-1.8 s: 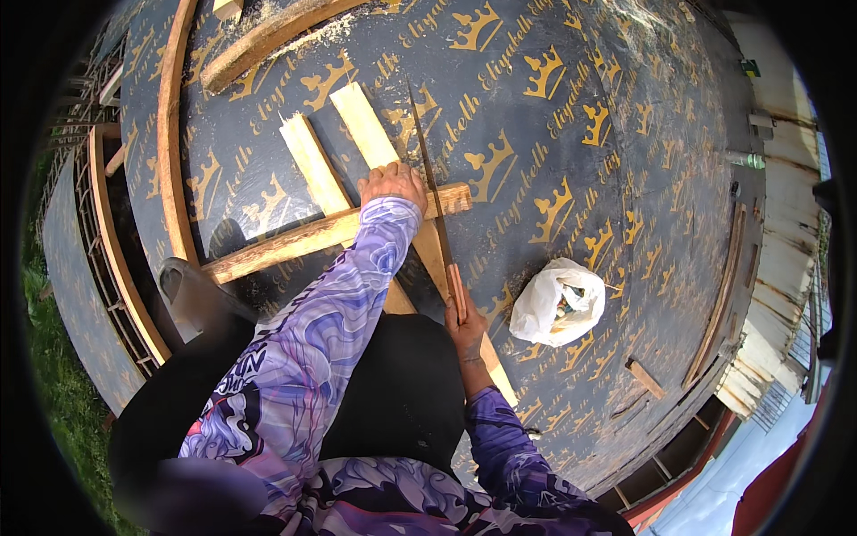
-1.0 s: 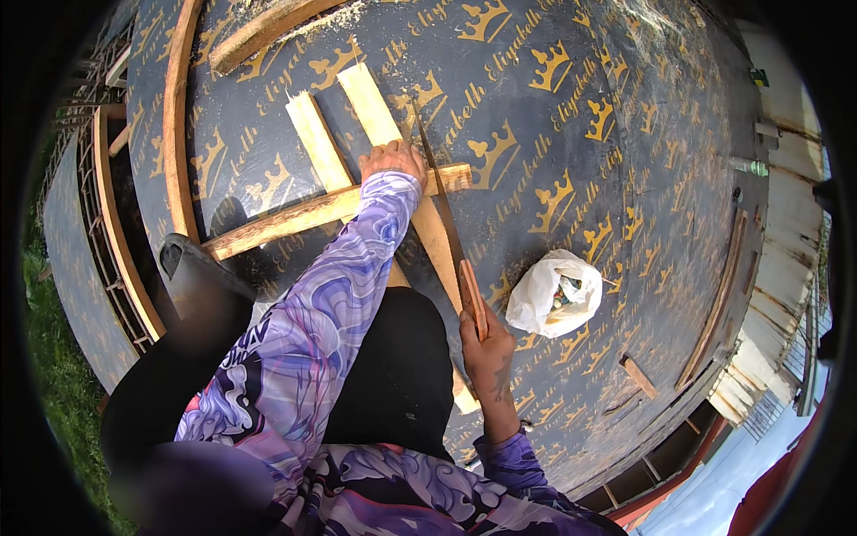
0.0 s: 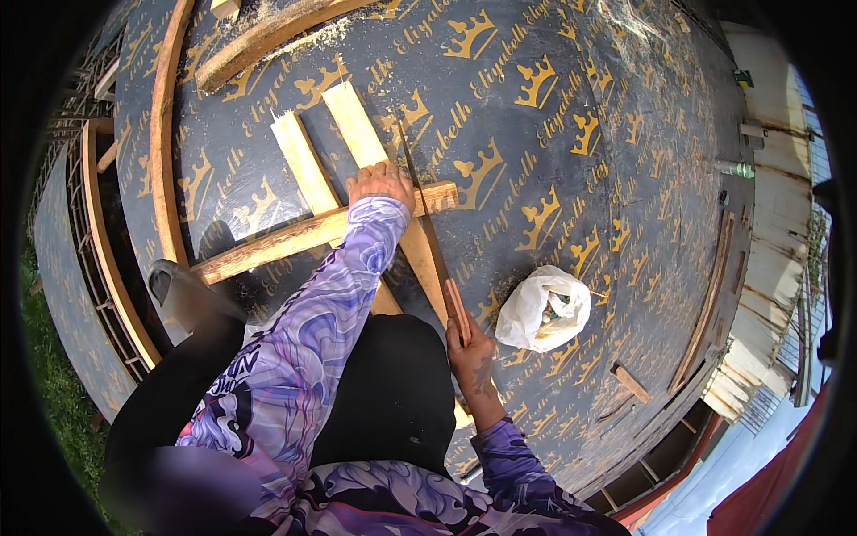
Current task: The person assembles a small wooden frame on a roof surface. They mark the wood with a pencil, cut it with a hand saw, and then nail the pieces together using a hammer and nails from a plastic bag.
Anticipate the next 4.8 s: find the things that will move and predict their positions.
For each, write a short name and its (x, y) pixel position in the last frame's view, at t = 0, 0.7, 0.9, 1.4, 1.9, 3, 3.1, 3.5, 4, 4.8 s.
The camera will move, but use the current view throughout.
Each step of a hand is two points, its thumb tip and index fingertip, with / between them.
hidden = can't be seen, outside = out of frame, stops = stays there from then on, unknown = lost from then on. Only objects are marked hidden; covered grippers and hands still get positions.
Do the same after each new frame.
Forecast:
hand saw with orange handle: (430, 234) (421, 199) (413, 192) (418, 198) (485, 234) (497, 187) stops
medium-length wooden batten: (305, 234) (302, 233) (295, 233) (304, 231) (278, 250) (294, 229) (277, 231) (214, 266) (212, 231) (240, 219)
small wooden block: (441, 197) (441, 197) (441, 197) (441, 197) (441, 197) (441, 197) (441, 197) (399, 176) (261, 104) (262, 107)
left hand: (399, 174)/(389, 170) (392, 172)/(383, 167) (392, 170)/(383, 164) (391, 172)/(383, 168) (389, 173)/(382, 154) (252, 261)/(248, 223) (239, 270)/(231, 236) (209, 320)/(190, 298) (236, 252)/(218, 225) (267, 253)/(259, 228)
right hand: (454, 335)/(462, 318) (450, 287)/(451, 276) (440, 274)/(444, 263) (448, 287)/(450, 274) (489, 308)/(499, 294) (456, 214)/(471, 197) (445, 201)/(461, 184) (407, 184)/(435, 179) (348, 136)/(345, 101) (317, 120)/(305, 110)

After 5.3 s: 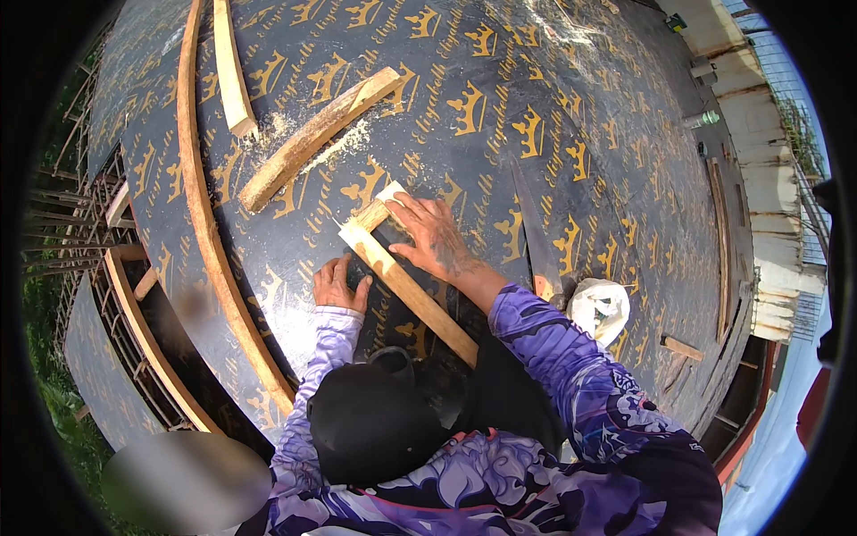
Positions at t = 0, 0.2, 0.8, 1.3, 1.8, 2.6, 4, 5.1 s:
claw hammer with red and blue handle: hidden (609, 442) (609, 442) (588, 437) (601, 446) (423, 250) (441, 242) (434, 208)
small wooden block: (371, 216) (380, 210) (361, 208) (399, 222) (399, 222) (377, 216) (371, 216) (378, 215)
narrow two-rail wooden frame: (449, 301) (449, 301) (489, 347) (440, 285) stops
left hand: (370, 282)/(350, 254) (372, 228)/(349, 189) (332, 193)/(322, 167) (257, 194)/(249, 162) (313, 291)/(287, 249) (390, 240)/(370, 215) (379, 218)/(361, 210) (381, 220)/(373, 215)
right hand: (411, 242)/(405, 205) (561, 306)/(566, 301) (583, 414)/(582, 413) (578, 446)/(584, 450) (593, 447)/(592, 454) (435, 273)/(435, 273) (462, 259)/(463, 244) (445, 231)/(427, 227)

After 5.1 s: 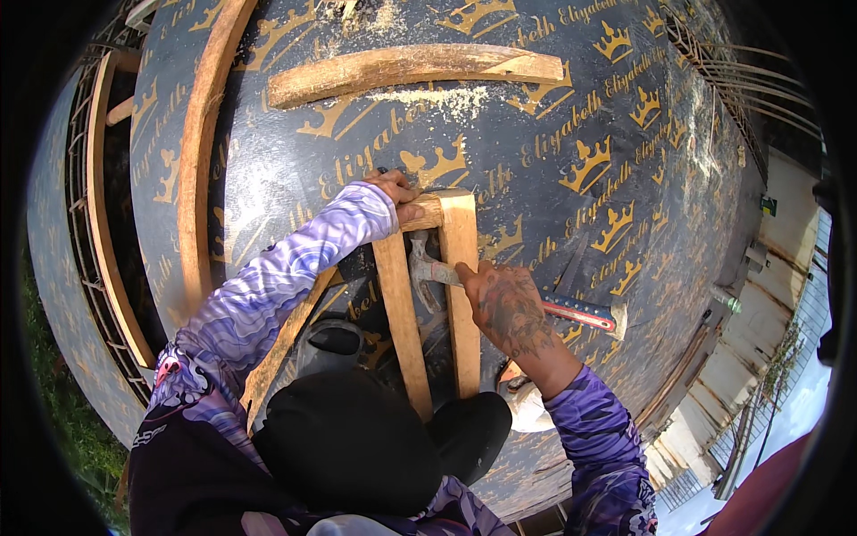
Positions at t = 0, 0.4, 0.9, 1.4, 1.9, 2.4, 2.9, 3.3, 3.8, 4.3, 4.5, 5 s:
claw hammer with red and blue handle: (502, 288) (505, 283) (503, 290) (473, 307) (459, 293) (455, 290) (513, 346) (551, 420) (485, 470) (507, 450) stops
white plastic bag of nails: (530, 409) (530, 409) (530, 409) (530, 409) (530, 409) (530, 409) (530, 409) (530, 409) (530, 409) (538, 418) (527, 369) (538, 375)
left hand: (417, 212)/(410, 194) (414, 210)/(408, 194) (416, 211)/(409, 195) (430, 195)/(417, 181) (403, 219)/(398, 196) (404, 217)/(399, 196) (399, 208)/(392, 186) (332, 194)/(333, 172) (483, 195)/(491, 172) (542, 416)/(549, 403) (531, 383)/(533, 370) (548, 363)/(554, 352)
right hand: (481, 291)/(465, 269) (479, 284)/(466, 266) (480, 288)/(470, 271) (475, 316)/(481, 303) (460, 294)/(441, 295) (456, 294)/(438, 297) (504, 355)/(495, 338) (540, 439)/(548, 434) (482, 469)/(481, 469) (503, 457)/(498, 455) (510, 455)/(507, 453) (507, 455)/(506, 453)

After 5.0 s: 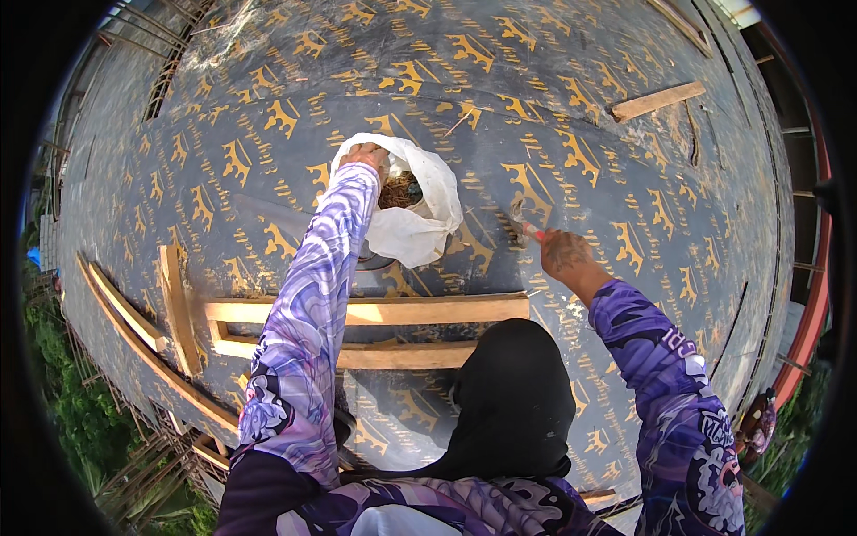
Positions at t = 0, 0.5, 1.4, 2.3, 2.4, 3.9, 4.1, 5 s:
claw hammer with red and blue handle: (538, 234) (534, 235) (530, 235) (538, 235) (548, 237) (278, 250) (303, 230) (272, 243)
metal nails: hidden hidden hidden hidden hidden (156, 316) (174, 340) hidden
left hand: (384, 186)/(381, 174) (392, 182)/(394, 170) (398, 198)/(400, 186) (401, 210)/(396, 200) (400, 215)/(395, 204) (145, 316)/(151, 313) (165, 333)/(169, 333) unknown
right hand: (545, 245)/(551, 242) (544, 246)/(551, 248) (541, 250)/(547, 247) (552, 246)/(558, 238) (552, 244)/(559, 238) (289, 256)/(282, 233) (318, 244)/(306, 226) (282, 253)/(284, 246)

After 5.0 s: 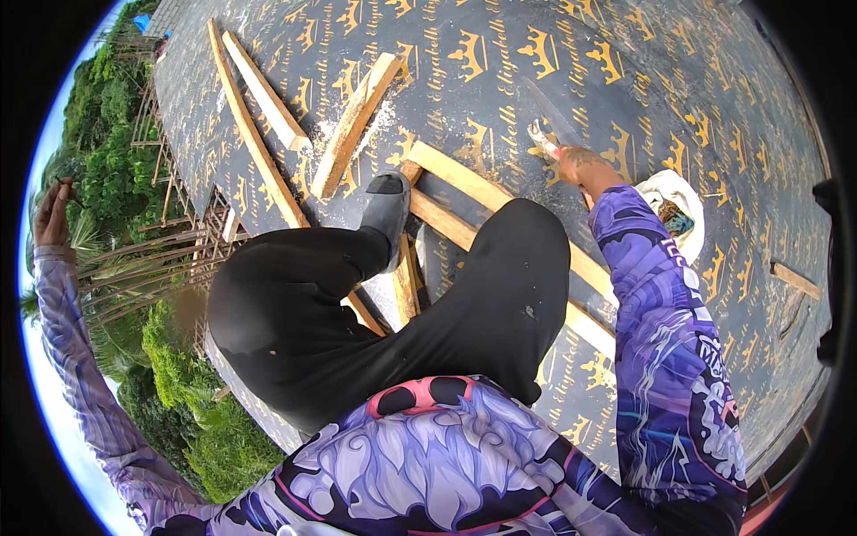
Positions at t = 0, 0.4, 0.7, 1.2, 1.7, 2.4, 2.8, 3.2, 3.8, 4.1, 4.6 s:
claw hammer with red and blue handle: (554, 153) (574, 159) (562, 155) (580, 165) (576, 170) (502, 137) (501, 95) (505, 88) stops
metal nails: (72, 196) (247, 104) (370, 136) (447, 140) (442, 157) (439, 157) (438, 159) stops
left hand: (62, 194)/(65, 179) (241, 93)/(247, 90) (376, 134)/(378, 131) (447, 143)/(448, 145) (447, 150)/(448, 154) (443, 148)/(444, 153) (441, 152)/(440, 157) stops
right hand: (563, 170)/(560, 163) (578, 170)/(579, 165) (573, 166)/(577, 163) (573, 167)/(578, 161) (569, 169)/(576, 165) (497, 150)/(510, 147) (492, 101)/(505, 92) stops

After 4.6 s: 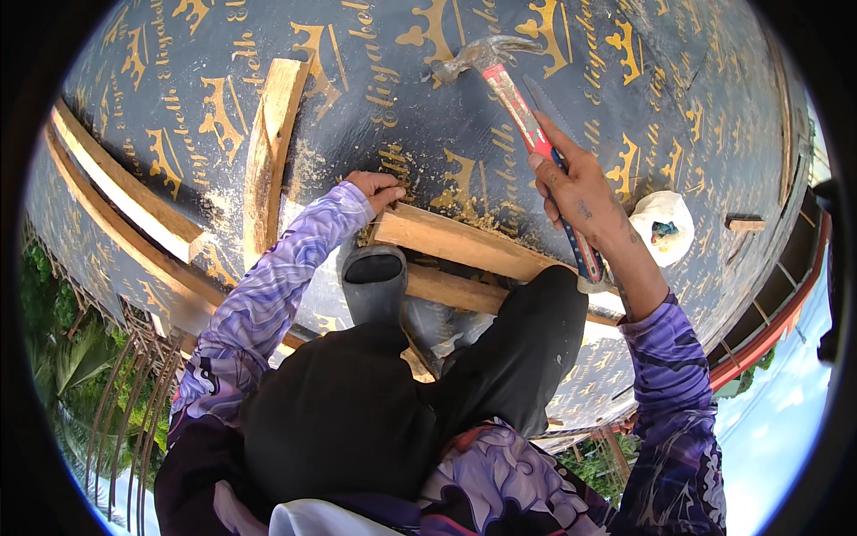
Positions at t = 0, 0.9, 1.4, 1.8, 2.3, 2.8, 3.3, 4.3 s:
claw hammer with red and blue handle: (536, 138) (552, 176) (507, 184) (540, 124) (601, 82) (609, 72) (582, 57) (519, 144)
metal nails: (394, 204) (368, 224) (384, 229) (373, 237) stops
left hand: (399, 195)/(394, 197) (351, 226)/(361, 223) (380, 232)/(386, 231) (370, 237)/(372, 240) (371, 243)/(369, 246) stops
right hand: (528, 167)/(531, 130) (546, 192)/(552, 160) (508, 212)/(506, 169) (529, 150)/(531, 110) (568, 115)/(582, 79) (574, 103)/(590, 68) (549, 98)/(560, 56) (530, 157)/(540, 106)

